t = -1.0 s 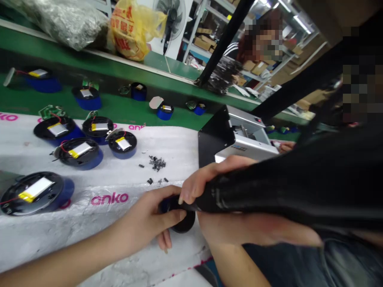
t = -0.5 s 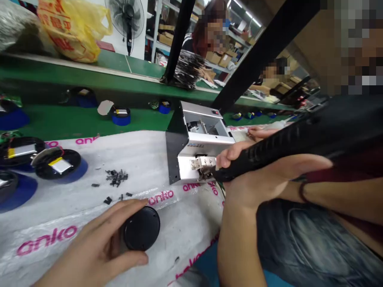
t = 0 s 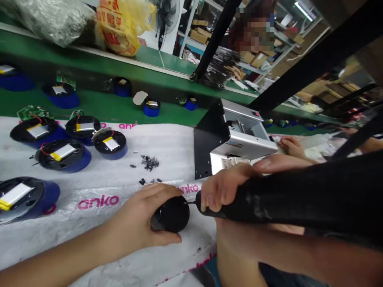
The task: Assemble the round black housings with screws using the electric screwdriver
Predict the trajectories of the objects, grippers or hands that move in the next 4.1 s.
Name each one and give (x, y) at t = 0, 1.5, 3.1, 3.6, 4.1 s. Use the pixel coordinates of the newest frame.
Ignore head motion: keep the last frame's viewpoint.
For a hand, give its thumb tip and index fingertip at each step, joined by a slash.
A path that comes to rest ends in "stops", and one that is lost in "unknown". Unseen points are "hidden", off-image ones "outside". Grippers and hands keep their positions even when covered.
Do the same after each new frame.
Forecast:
black electric screwdriver: (287, 198) (302, 224) hidden hidden (179, 163)
round black housing with closed cover: (171, 214) (167, 212) hidden outside hidden
round black and blue housing with battery: (12, 77) (12, 77) (12, 77) (12, 77) (112, 197)
left hand: (181, 239)/(184, 196) (174, 222)/(181, 192) outside outside (111, 208)/(122, 164)

